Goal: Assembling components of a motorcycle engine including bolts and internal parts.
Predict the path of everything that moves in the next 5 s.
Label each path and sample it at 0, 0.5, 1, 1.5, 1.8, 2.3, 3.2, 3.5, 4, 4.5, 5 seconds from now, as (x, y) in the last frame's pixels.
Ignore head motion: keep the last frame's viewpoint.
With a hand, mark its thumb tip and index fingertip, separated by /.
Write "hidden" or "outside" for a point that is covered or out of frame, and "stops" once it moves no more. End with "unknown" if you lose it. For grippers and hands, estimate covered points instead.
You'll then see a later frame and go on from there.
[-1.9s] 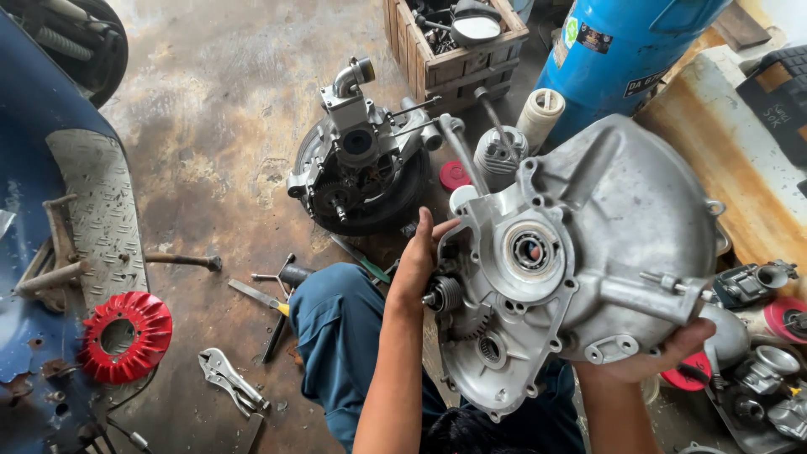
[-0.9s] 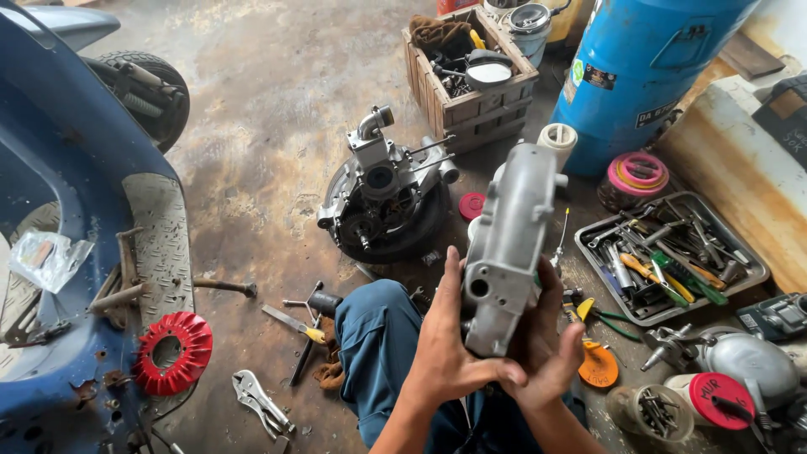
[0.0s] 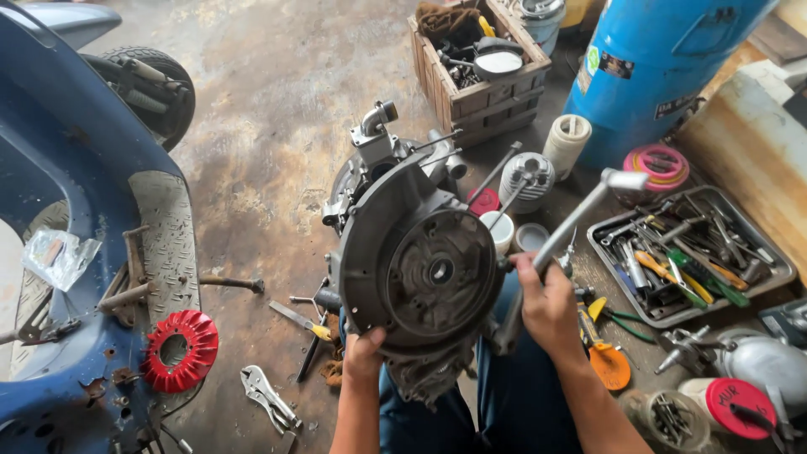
silver crankcase half with kick-start lever: (419, 271) (427, 293) (433, 298) (424, 294) (417, 290) (421, 299) (477, 294) (462, 308) (430, 313) (436, 308) (437, 310)
left hand: (378, 335)/(379, 291) (365, 352)/(378, 311) (372, 349)/(381, 305) (371, 341)/(375, 290) (357, 345)/(360, 290) (363, 351)/(366, 301) (506, 394)/(448, 276) (464, 423)/(417, 290) (390, 346)/(385, 317) (348, 321)/(400, 281) (335, 321)/(389, 278)
right hand: (523, 264)/(512, 265) (533, 286)/(524, 282) (536, 287)/(528, 286) (529, 301)/(520, 294) (523, 309)/(515, 285) (529, 312)/(521, 287) (545, 308)/(516, 246) (519, 292)/(490, 246) (501, 282)/(482, 241) (507, 280)/(491, 240) (506, 281)/(488, 242)

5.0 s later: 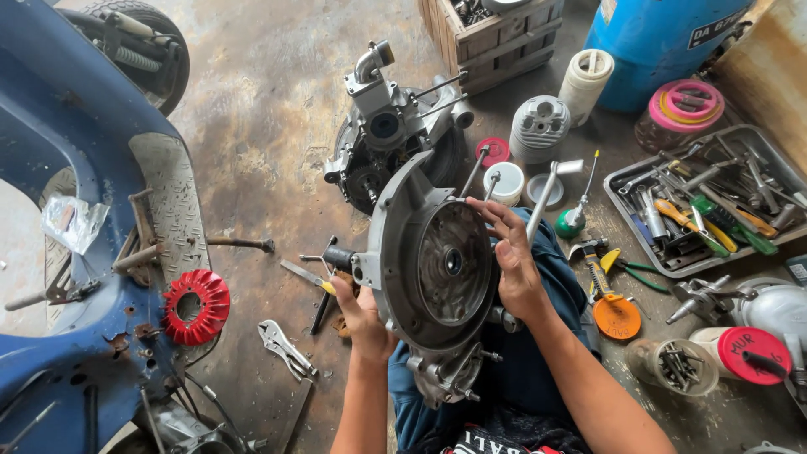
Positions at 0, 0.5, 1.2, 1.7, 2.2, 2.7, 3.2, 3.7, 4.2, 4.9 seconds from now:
silver crankcase half with kick-start lever: (431, 271) (425, 268) (419, 272) (392, 255) (140, 266) (157, 220) (204, 205) (233, 198) (238, 195) (259, 201)
black cylindrical puller tool with handle: (338, 257) (338, 257) (338, 257) (338, 257) (338, 257) (338, 257) (328, 267) (330, 298) (341, 322) (341, 338)
left hand: (330, 283)/(385, 239) (353, 297)/(386, 245) (400, 313)/(352, 248) (358, 327)/(339, 273) (183, 364)/(134, 364) (171, 220)/(26, 211) (226, 215)/(146, 200) (250, 208)/(191, 196) (259, 207)/(203, 196) (275, 218)/(224, 203)
right hand: (501, 240)/(485, 199) (507, 238)/(482, 206) (506, 258)/(538, 223) (509, 246)/(541, 201) (312, 210)/(313, 152) (237, 193)/(236, 167) (330, 273)/(331, 249) (332, 305)/(323, 285) (326, 300)/(327, 290) (329, 318)/(329, 305)

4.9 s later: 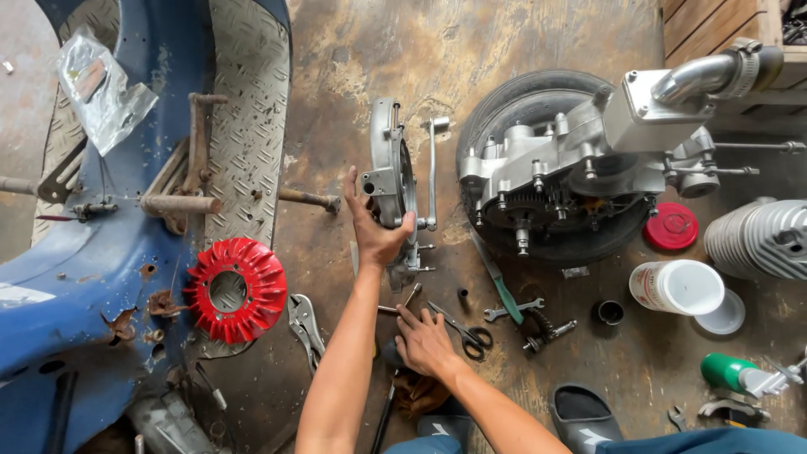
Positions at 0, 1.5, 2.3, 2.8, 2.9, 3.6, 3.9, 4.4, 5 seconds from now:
silver crankcase half with kick-start lever: (395, 183) (403, 196) stops
left hand: (406, 216)/(351, 169) (442, 259)/(367, 204) outside/(713, 336) (633, 365)/(646, 279) (599, 307)/(602, 242) (533, 196)/(530, 163) (543, 224)/(515, 219) (575, 290)/(540, 294) (576, 257)/(551, 259)
right hand: (399, 338)/(402, 319) (454, 260)/(445, 263) outside outside outside (780, 185)/(773, 152) (739, 204)/(714, 198) (663, 193)/(642, 206) (663, 190)/(640, 205)

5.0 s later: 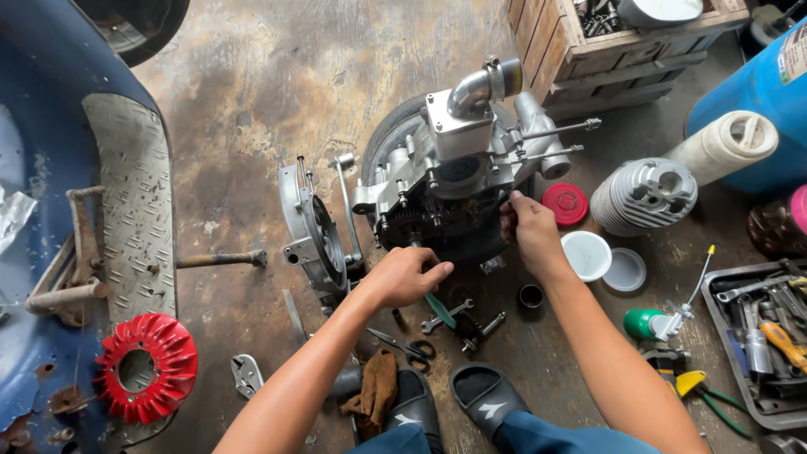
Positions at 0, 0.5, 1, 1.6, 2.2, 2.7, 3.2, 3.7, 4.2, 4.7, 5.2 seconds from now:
small steel wrench: (446, 315) (446, 315) (446, 315) (446, 315) (446, 315) (446, 315) (446, 315) (474, 291) (508, 261) (527, 227) (511, 223)
left hand: (446, 271)/(436, 276) (459, 256)/(446, 255) (493, 298)/(477, 292) (504, 257)/(496, 258) (511, 214)/(519, 221) (485, 275)/(476, 282) (462, 279)/(459, 280) (467, 291)/(461, 294) (500, 284)/(496, 279) (500, 242)/(498, 225) (497, 233)/(504, 217)
right hand: (516, 194)/(502, 210) (518, 192)/(509, 213) (558, 212)/(566, 217) (577, 246)/(584, 238) (565, 222)/(554, 225) (514, 268)/(512, 266) (470, 312)/(464, 310) (468, 304)/(467, 293) (538, 253)/(532, 249) (547, 242)/(546, 238) (532, 235)/(526, 230)

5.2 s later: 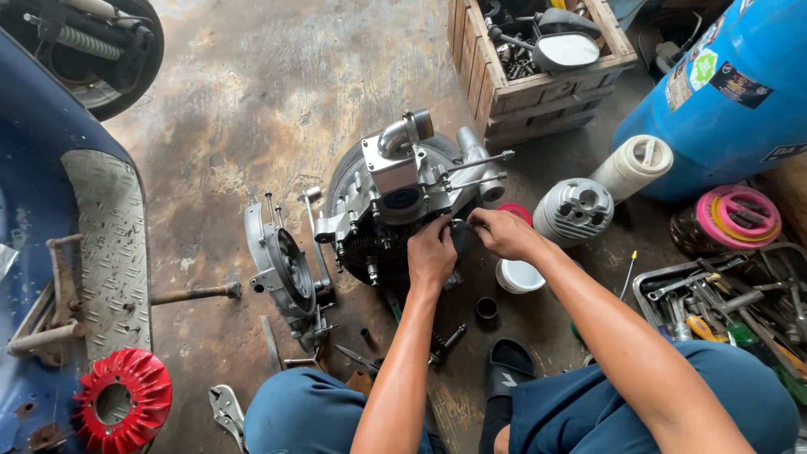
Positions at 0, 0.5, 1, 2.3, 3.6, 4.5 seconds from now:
small steel wrench: (464, 223) (461, 224) (457, 232) (459, 223) (482, 230) (488, 222)
right hand: (478, 230)/(474, 228) (472, 235)/(468, 229) (462, 247)/(454, 241) (475, 233)/(472, 230) (497, 236)/(500, 232) (501, 227)/(500, 226)

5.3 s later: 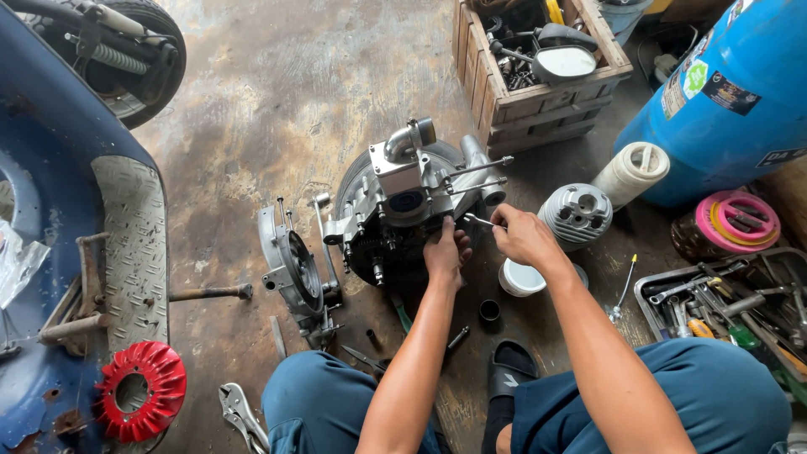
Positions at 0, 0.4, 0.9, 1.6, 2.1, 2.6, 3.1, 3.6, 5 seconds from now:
small steel wrench: (482, 221) (482, 221) (491, 215) (467, 294) (457, 328) (473, 321) stops
right hand: (497, 230)/(498, 228) (498, 231)/(499, 229) (497, 228)/(502, 222) (480, 301)/(480, 297) (468, 317)/(470, 321) (474, 257)/(473, 258) (463, 208)/(456, 203) stops

